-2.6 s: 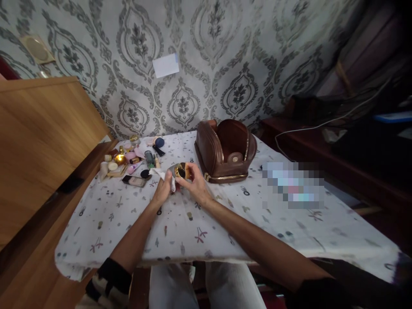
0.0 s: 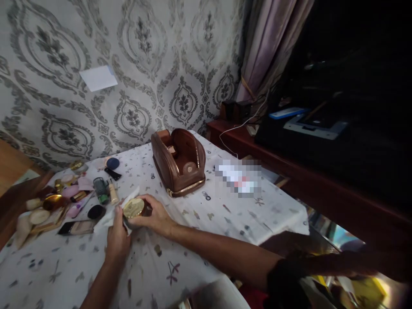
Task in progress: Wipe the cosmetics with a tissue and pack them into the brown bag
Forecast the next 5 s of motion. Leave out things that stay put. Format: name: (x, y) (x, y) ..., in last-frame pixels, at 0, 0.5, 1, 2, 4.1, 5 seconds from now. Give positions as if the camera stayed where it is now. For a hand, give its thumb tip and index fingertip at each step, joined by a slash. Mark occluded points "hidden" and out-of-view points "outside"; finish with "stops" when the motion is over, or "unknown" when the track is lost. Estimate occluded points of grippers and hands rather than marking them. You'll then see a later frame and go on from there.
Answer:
frosted jar with gold lid: (134, 210) (129, 219) (136, 205) (173, 138) (172, 149) hidden
white tissue: (111, 219) (120, 227) (130, 237) (168, 219) (168, 221) (73, 165)
left hand: (132, 215)/(129, 202) (136, 238)/(135, 225) (135, 218)/(142, 227) (165, 209)/(171, 214) (165, 213)/(170, 215) (79, 165)/(76, 167)
right hand: (126, 222)/(132, 203) (125, 241)/(127, 202) (129, 216)/(138, 191) (170, 142)/(178, 139) (165, 140)/(168, 139) (139, 211)/(137, 218)

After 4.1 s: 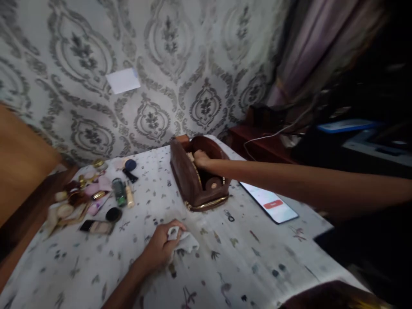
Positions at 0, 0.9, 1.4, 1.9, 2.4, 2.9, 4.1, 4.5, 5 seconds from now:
frosted jar with gold lid: (99, 165) hidden hidden hidden (113, 166) (147, 198) (143, 219) (148, 207) (157, 204)
white tissue: (183, 241) (94, 166) (92, 162) (90, 159) (111, 182) (139, 222) (136, 208) (137, 215) (148, 207)
left hand: (181, 232)/(186, 234) (98, 167)/(96, 167) unknown
right hand: (185, 149)/(188, 147) (154, 226)/(151, 233) unknown

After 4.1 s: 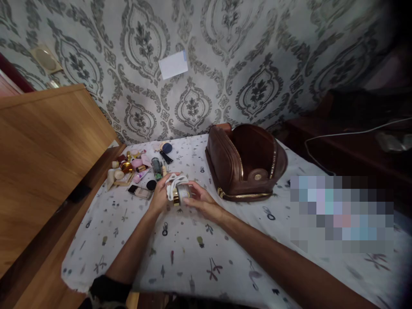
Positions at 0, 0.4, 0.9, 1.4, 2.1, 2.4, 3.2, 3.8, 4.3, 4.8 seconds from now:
frosted jar with gold lid: (180, 193) (186, 184) (193, 184) (188, 184) (182, 183) (183, 185) (186, 189) (188, 185) (185, 186) (185, 188)
white tissue: (175, 183) (176, 189) (187, 184) (176, 190) (174, 190) (175, 191) (179, 196) (179, 192) (175, 192) (178, 194)
left hand: (175, 182)/(179, 176) (175, 186)/(179, 177) (183, 195)/(190, 181) (179, 188)/(182, 186) (185, 191)/(181, 178) (189, 194)/(184, 182) (192, 200)/(186, 188) (189, 196)/(182, 178) (187, 196)/(180, 177) (190, 201)/(180, 176)
right hand: (183, 199)/(182, 186) (190, 186)/(191, 178) (196, 177)/(190, 178) (194, 179)/(186, 183) (191, 187)/(187, 183) (192, 186)/(184, 188) (192, 181)/(186, 185) (196, 180)/(190, 181) (192, 183)/(185, 188) (189, 183)/(179, 188)

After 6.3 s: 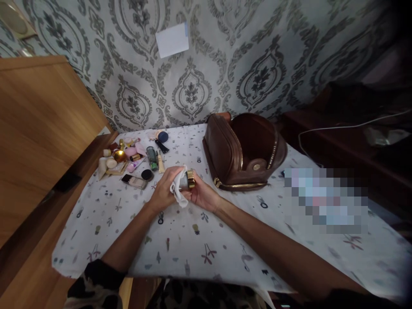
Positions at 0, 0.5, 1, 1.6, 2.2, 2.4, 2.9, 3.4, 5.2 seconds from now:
frosted jar with gold lid: (187, 180) (183, 181) (180, 177) (184, 178) (188, 179) (190, 177) (185, 175) (181, 177) (241, 137)
white tissue: (178, 187) (172, 187) (168, 182) (175, 188) (178, 188) (178, 185) (171, 183) (166, 181) (173, 182)
left hand: (189, 193)/(185, 169) (179, 182)/(181, 171) (182, 184)/(177, 169) (185, 188)/(180, 169) (186, 197)/(189, 174) (184, 194)/(187, 171) (180, 180)/(175, 163) (178, 175)/(172, 189) (178, 179)/(175, 179)
right hand: (190, 169)/(180, 180) (186, 174)/(181, 176) (187, 174)/(182, 177) (188, 170)/(180, 178) (190, 170)/(182, 177) (192, 169)/(183, 176) (189, 173)/(185, 176) (182, 184)/(184, 170) (242, 146)/(241, 147)

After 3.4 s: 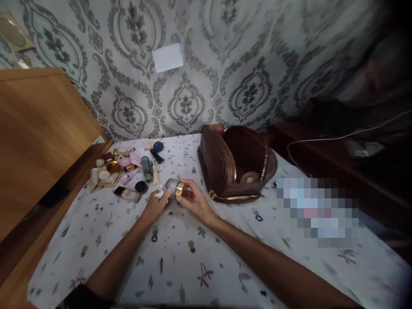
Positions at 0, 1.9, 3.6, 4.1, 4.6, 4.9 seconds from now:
frosted jar with gold lid: (175, 189) (233, 149) hidden hidden hidden hidden
white tissue: (160, 194) (167, 195) (172, 199) stops
left hand: (172, 188)/(166, 201) (172, 191)/(169, 190) outside unknown
right hand: (176, 197)/(179, 182) (234, 159)/(234, 159) (200, 216)/(196, 220) (199, 217)/(196, 221) (199, 217)/(195, 219) (194, 218)/(190, 220)

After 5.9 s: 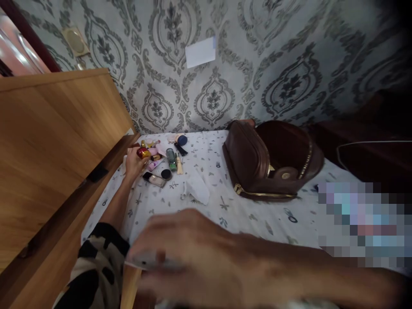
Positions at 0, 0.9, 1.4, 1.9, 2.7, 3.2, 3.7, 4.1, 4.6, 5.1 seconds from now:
white tissue: (196, 189) (198, 194) (199, 197) (192, 181) (198, 176) (198, 189) (209, 180) (202, 187) (197, 188) (211, 194)
red jar with gold lid: (143, 153) (200, 185) (209, 181) (207, 184) (203, 190) (209, 190) (217, 186) (212, 197) (209, 188) (213, 179)
left hand: (147, 157)/(141, 149) (200, 186)/(199, 176) (201, 200)/(199, 191) (192, 184)/(192, 185) (204, 190)/(204, 181) (207, 193)/(205, 180) (198, 188)/(206, 187) (207, 196)/(201, 176) (201, 192)/(199, 180) (205, 203)/(206, 194)
right hand: (151, 244)/(145, 242) (207, 188)/(203, 183) (211, 184)/(211, 177) (203, 192)/(206, 180) (202, 198)/(203, 182) (202, 196)/(204, 177) (208, 185)/(211, 178) (212, 186)/(208, 192) (209, 185)/(205, 185) (216, 179)/(210, 178)

